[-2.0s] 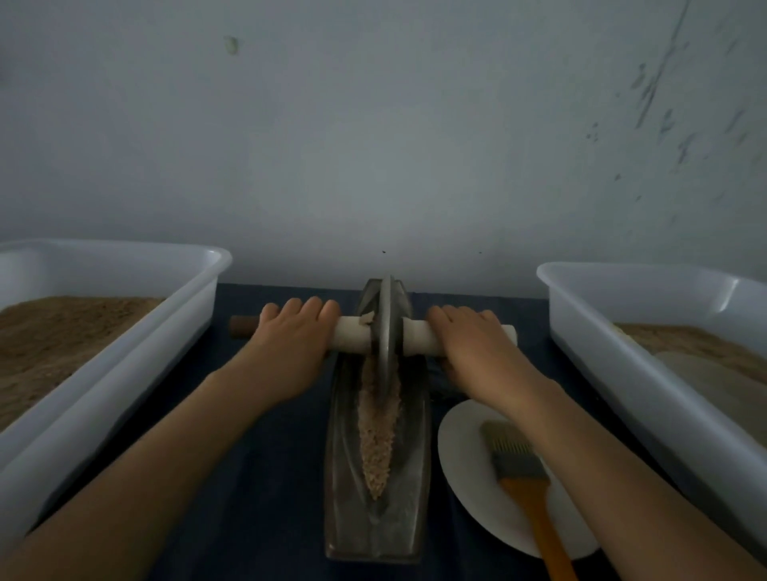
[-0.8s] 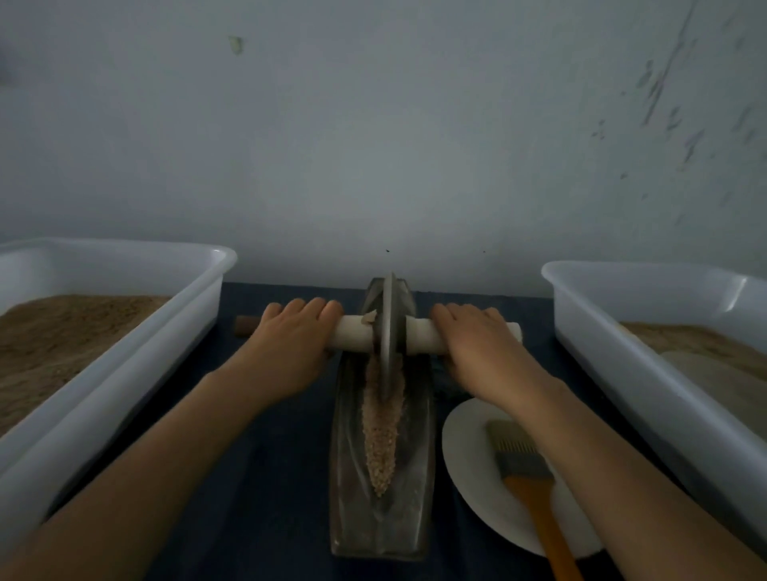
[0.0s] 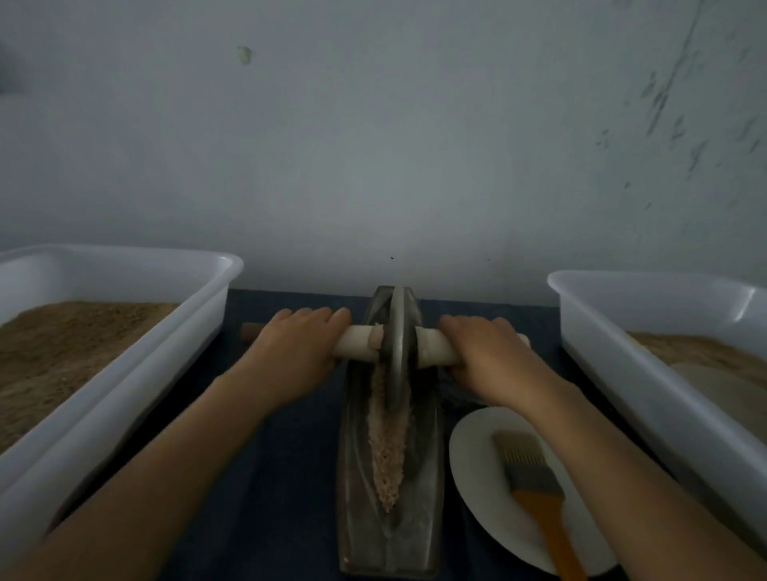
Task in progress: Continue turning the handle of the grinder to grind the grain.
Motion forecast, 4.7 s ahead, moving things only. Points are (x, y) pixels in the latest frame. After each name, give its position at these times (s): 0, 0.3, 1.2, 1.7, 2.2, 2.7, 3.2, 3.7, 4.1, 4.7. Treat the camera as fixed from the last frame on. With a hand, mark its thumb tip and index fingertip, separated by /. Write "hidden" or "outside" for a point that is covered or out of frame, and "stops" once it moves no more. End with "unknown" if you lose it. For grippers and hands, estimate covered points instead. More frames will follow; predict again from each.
metal grinding wheel with wrapped handle: (398, 345) (397, 341) (397, 339) (398, 372) (399, 366) (396, 351) (391, 391) (395, 339) (397, 390) (398, 339)
left hand: (349, 347)/(350, 324) (351, 344)/(352, 319) (351, 345)/(354, 318) (349, 384)/(351, 356) (349, 373)/(348, 353) (349, 359)/(352, 332) (334, 419)/(336, 395) (350, 351)/(356, 319) (339, 409)/(344, 383) (346, 345)/(352, 319)
right hand: (442, 355)/(437, 333) (441, 351)/(436, 333) (442, 349)/(436, 330) (445, 389)/(439, 364) (445, 388)/(439, 365) (444, 360)/(437, 342) (453, 408)/(443, 387) (444, 351)/(436, 331) (451, 411)/(449, 395) (438, 348)/(436, 331)

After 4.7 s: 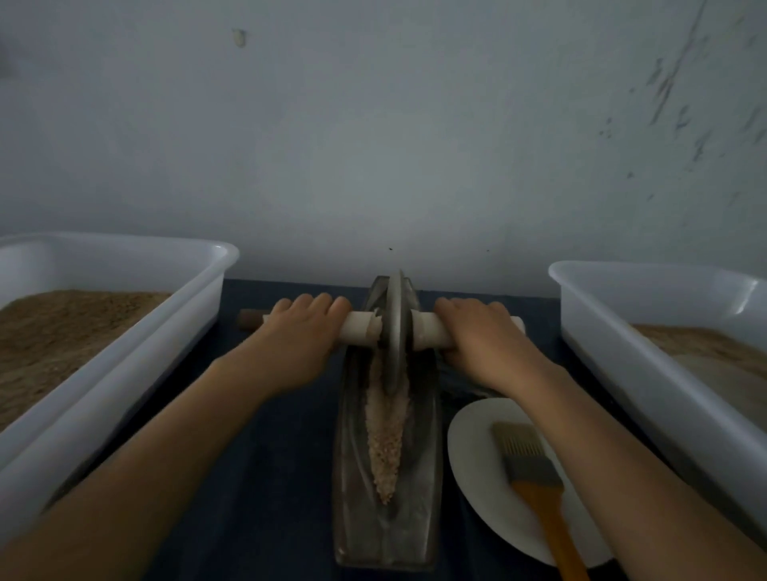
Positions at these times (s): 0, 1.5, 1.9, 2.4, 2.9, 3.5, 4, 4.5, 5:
metal grinding wheel with wrapped handle: (397, 329) (395, 354) (396, 386) (393, 321) (397, 386) (395, 329) (398, 376) (395, 348) (393, 345)
left hand: (344, 335)/(350, 309) (344, 364)/(350, 336) (333, 408)/(334, 387) (344, 328)/(353, 299) (336, 405)/(342, 380) (345, 337)/(352, 307) (339, 392)/(346, 366) (344, 353)/(347, 333) (344, 353)/(352, 322)
right hand: (438, 338)/(436, 321) (444, 372)/(437, 348) (455, 416)/(448, 396) (447, 340)/(438, 321) (454, 413)/(447, 391) (440, 341)/(434, 321) (450, 403)/(443, 380) (443, 364)/(439, 346) (444, 356)/(437, 334)

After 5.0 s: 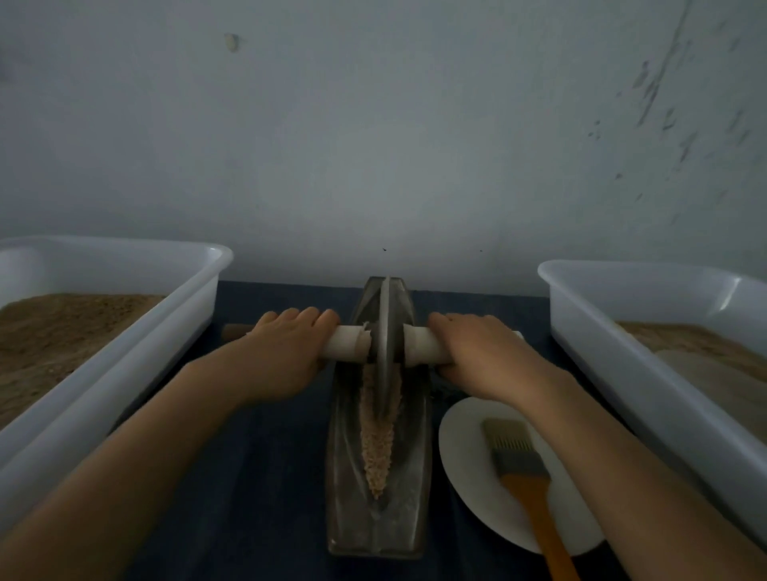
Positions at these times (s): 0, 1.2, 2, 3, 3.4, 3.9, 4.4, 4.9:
metal grinding wheel with wrapped handle: (386, 344) (387, 354) (389, 326) (387, 337) (386, 342) (381, 374) (387, 319) (386, 324)
left hand: (338, 352)/(345, 322) (335, 364)/(343, 335) (331, 336)/(345, 306) (337, 346)/(346, 315) (337, 353)/(346, 318) (324, 402)/(327, 379) (333, 330)/(344, 299) (335, 334)/(344, 302)
right hand: (435, 354)/(428, 333) (437, 369)/(430, 344) (434, 340)/(426, 316) (437, 349)/(428, 328) (439, 354)/(429, 334) (440, 390)/(430, 369) (432, 327)/(423, 303) (528, 441)/(465, 415)

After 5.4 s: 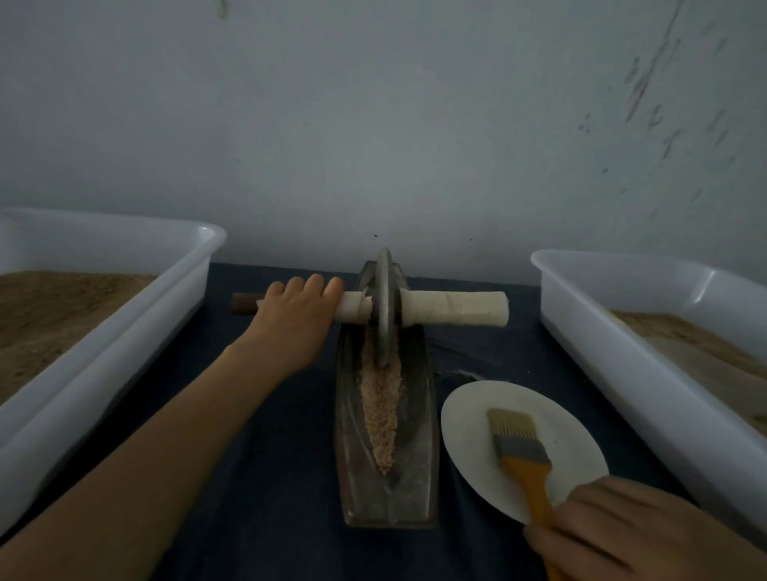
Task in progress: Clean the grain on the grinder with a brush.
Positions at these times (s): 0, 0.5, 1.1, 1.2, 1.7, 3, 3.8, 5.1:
metal grinding wheel with wrapped handle: (385, 307) (385, 307) (385, 306) (385, 306) (384, 305) (387, 369) (376, 373) (374, 367)
brush with orange handle: (501, 383) (479, 297) (416, 325) (422, 322) (421, 326) (436, 227) (406, 250) (534, 228)
left hand: (332, 312)/(341, 281) (329, 317)/(340, 280) (329, 316)/(340, 280) (330, 315)/(339, 281) (330, 317)/(339, 281) (297, 390)/(334, 338) (293, 401)/(319, 339) (292, 397)/(319, 338)

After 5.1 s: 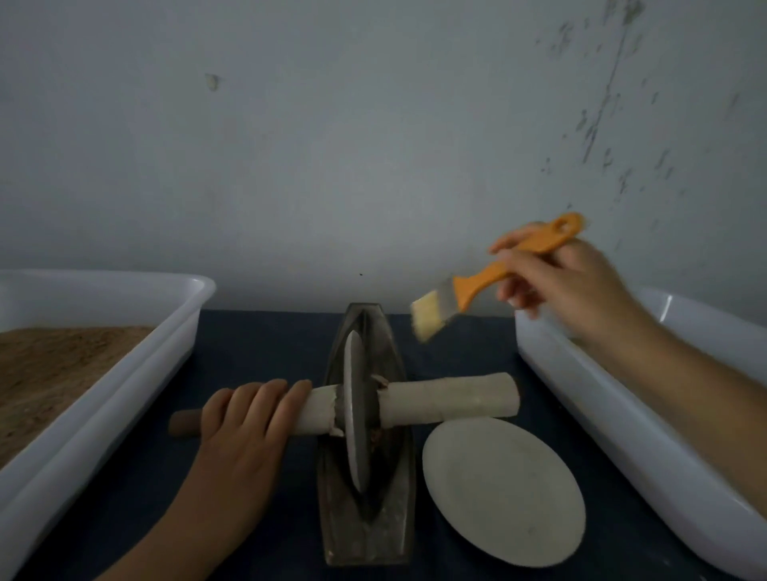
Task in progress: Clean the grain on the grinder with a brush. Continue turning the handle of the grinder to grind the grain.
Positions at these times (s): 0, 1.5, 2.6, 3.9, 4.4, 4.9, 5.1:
metal grinding wheel with wrapped handle: (357, 407) (360, 393) (367, 396) (368, 368) (369, 363) (370, 385) (370, 354)
brush with orange handle: (482, 280) (496, 496) stops
left hand: (279, 442)/(304, 383) (282, 455)/(303, 379) (314, 408)/(323, 382) (310, 378)/(325, 343) (313, 385)/(325, 338) (304, 410)/(338, 367) (314, 360)/(339, 312)
right hand: (502, 247)/(493, 257) (425, 454)/(417, 377) (422, 403)/(416, 383) (423, 376)/(414, 352) (419, 380)/(409, 346) (429, 392)/(413, 368) (419, 366)/(410, 337)

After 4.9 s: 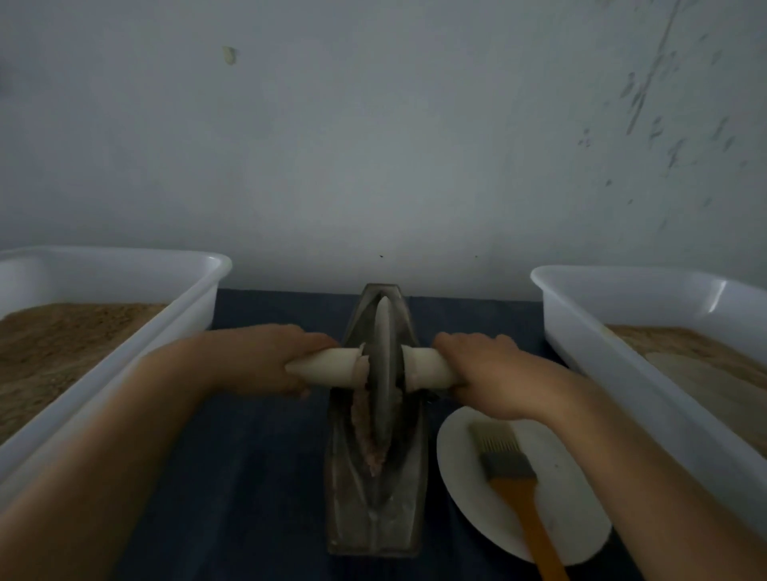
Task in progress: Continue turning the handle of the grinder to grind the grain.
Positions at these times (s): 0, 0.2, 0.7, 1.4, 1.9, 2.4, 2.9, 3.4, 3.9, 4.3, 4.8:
metal grinding wheel with wrapped handle: (383, 368) (385, 336) (383, 356) (385, 322) (382, 369) (382, 340) (383, 357) (381, 347) (382, 342) (380, 379) (375, 322)
left hand: (314, 391)/(351, 348) (327, 341)/(354, 292) (325, 368)/(341, 331) (323, 335)/(339, 293) (323, 390)/(335, 360) (326, 354)/(335, 324) (335, 381)/(333, 347) (335, 363)/(328, 336) (334, 353)/(339, 318) (316, 407)/(327, 386) (327, 336)/(332, 300)
right hand: (447, 378)/(430, 352) (437, 350)/(428, 320) (439, 376)/(423, 338) (439, 335)/(422, 304) (445, 381)/(424, 348) (437, 351)/(423, 318) (442, 373)/(423, 337) (443, 358)/(425, 325) (442, 363)/(425, 325) (449, 385)/(428, 362) (436, 334)/(420, 303)

